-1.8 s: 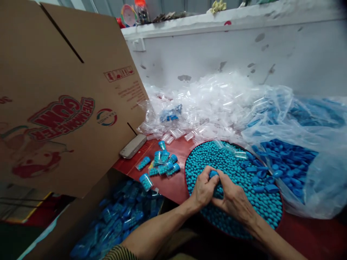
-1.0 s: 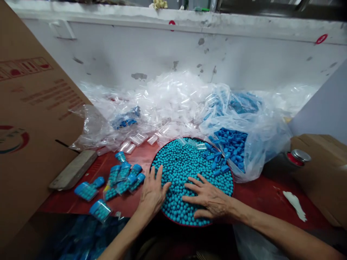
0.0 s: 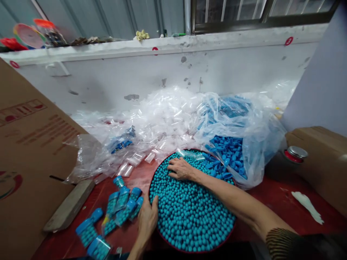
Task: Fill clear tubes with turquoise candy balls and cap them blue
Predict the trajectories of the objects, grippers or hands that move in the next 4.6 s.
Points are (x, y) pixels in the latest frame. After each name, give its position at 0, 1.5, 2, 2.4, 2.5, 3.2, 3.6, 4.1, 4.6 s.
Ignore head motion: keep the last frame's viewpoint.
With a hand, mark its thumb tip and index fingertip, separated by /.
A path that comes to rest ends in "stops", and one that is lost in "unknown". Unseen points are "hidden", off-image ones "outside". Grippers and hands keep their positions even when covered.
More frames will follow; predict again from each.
bunch of clear plastic tubes: hidden hidden (169, 146) (172, 141) (173, 141) (184, 163) (183, 171) (187, 181) (189, 177)
left hand: (154, 196)/(150, 189) (154, 188)/(155, 182) (154, 159)/(156, 161) (166, 142)/(164, 143) unknown
right hand: (170, 175)/(170, 171) (203, 162)/(203, 158) (184, 150)/(180, 145) (178, 139)/(178, 139) (178, 139)/(176, 139) (191, 158)/(185, 152) (199, 162)/(190, 156) (199, 181)/(192, 178) (200, 177)/(195, 171)

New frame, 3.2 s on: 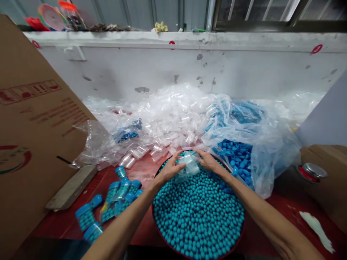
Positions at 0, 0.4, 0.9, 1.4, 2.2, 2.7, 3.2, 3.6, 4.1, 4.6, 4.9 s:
bunch of clear plastic tubes: (188, 163) (186, 171) (190, 183) (192, 178) (197, 188) (194, 198) (198, 207) (202, 215) (204, 211) (199, 215) (197, 206)
left hand: (186, 163)/(185, 151) (173, 182)/(173, 170) (184, 191)/(186, 177) (185, 179)/(187, 172) (188, 187)/(190, 177) (197, 198)/(197, 182) (198, 212)/(196, 192) (202, 218)/(201, 203) (200, 217)/(204, 202) (199, 217)/(198, 199) (197, 214)/(195, 196)
right hand: (195, 159)/(190, 152) (203, 165)/(195, 157) (202, 184)/(195, 180) (203, 180)/(199, 173) (214, 187)/(207, 176) (202, 200)/(194, 192) (206, 204)/(200, 200) (212, 200)/(206, 193) (204, 201)/(197, 201) (180, 184)/(177, 176) (196, 189)/(194, 189)

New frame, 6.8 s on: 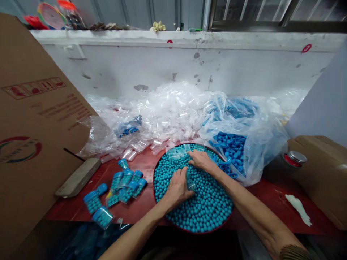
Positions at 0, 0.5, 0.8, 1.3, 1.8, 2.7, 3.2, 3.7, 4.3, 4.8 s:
bunch of clear plastic tubes: (190, 181) (192, 181) (194, 180) (198, 174) (180, 171) (180, 180) (184, 176) (185, 174) (187, 178) hidden
left hand: (191, 191)/(189, 169) (195, 192)/(191, 172) (197, 194)/(195, 167) (195, 183)/(192, 160) (181, 178)/(176, 156) (181, 189)/(177, 165) (188, 185)/(179, 161) (191, 180)/(182, 159) (195, 181)/(191, 163) (189, 185)/(186, 174)
right hand: (190, 162)/(187, 155) (192, 168)/(190, 164) (199, 169)/(194, 169) (204, 169)/(198, 168) (182, 207)/(179, 203) (204, 159)/(200, 158) unknown

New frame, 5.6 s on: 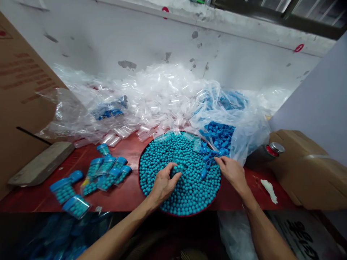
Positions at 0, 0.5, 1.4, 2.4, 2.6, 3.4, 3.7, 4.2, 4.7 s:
clear candy tube: (176, 171) (174, 171) (174, 171) (175, 177) (177, 176) (176, 175) (178, 184) (145, 174) (89, 172)
blue tube cap: hidden (192, 159) (182, 164) (179, 172) (182, 171) (179, 169) (179, 173) (149, 167) hidden
right hand: (213, 159)/(216, 164) (189, 162)/(187, 157) (189, 167)/(184, 160) (185, 176)/(180, 174) (188, 175)/(181, 174) (183, 178)/(180, 163) (172, 190)/(178, 165) (172, 188)/(175, 168) (197, 161)/(202, 161)

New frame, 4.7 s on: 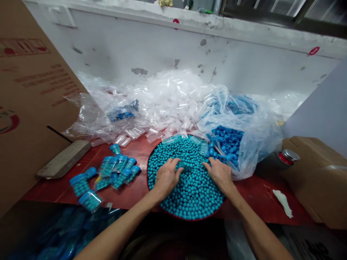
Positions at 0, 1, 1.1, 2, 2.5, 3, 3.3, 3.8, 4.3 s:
clear candy tube: (182, 168) (181, 167) (182, 167) (184, 172) (185, 174) (183, 181) (181, 184) (186, 187) (185, 193)
blue tube cap: hidden (199, 160) (193, 159) (186, 167) (186, 168) (183, 174) (184, 175) (185, 174) (184, 181)
left hand: (180, 169)/(180, 162) (184, 169)/(187, 164) (183, 168)/(186, 163) (184, 171)/(185, 167) (186, 174)/(186, 164) (186, 175)/(186, 168) (185, 176)/(186, 168) (187, 183)/(188, 165) (189, 184)/(189, 179)
right hand: (205, 164)/(210, 165) (197, 162)/(197, 156) (192, 163)/(190, 157) (192, 168)/(188, 168) (191, 169)/(190, 174) (189, 178)/(186, 181) (194, 175)/(191, 166) (182, 197)/(186, 166) (178, 200)/(186, 173)

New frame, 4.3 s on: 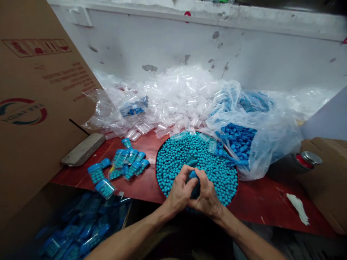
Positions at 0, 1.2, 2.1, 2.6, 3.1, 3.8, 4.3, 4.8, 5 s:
clear candy tube: (194, 187) (119, 175) stops
blue tube cap: (193, 176) (124, 168) stops
clear candy tube: hidden (191, 163) (192, 166) (190, 174) (194, 176) (178, 172) (132, 169) stops
blue tube cap: hidden (208, 158) (194, 160) (192, 167) (194, 165) (181, 165) (132, 161) stops
blue tube cap: hidden hidden hidden hidden hidden hidden hidden (202, 162) (195, 153)
left hand: (198, 179)/(198, 174) (194, 165)/(193, 162) (196, 166)/(195, 156) (194, 168)/(193, 162) (194, 169)/(194, 157) (181, 168)/(182, 162) (166, 157)/(166, 153) (193, 162)/(193, 159) (193, 161)/(193, 159)
right hand: (185, 194)/(195, 169) (212, 162)/(211, 159) (199, 163)/(195, 162) (201, 176)/(194, 167) (190, 185)/(194, 159) (180, 187)/(186, 165) (212, 156)/(210, 154) (206, 164)/(202, 161) (201, 157)/(197, 149)

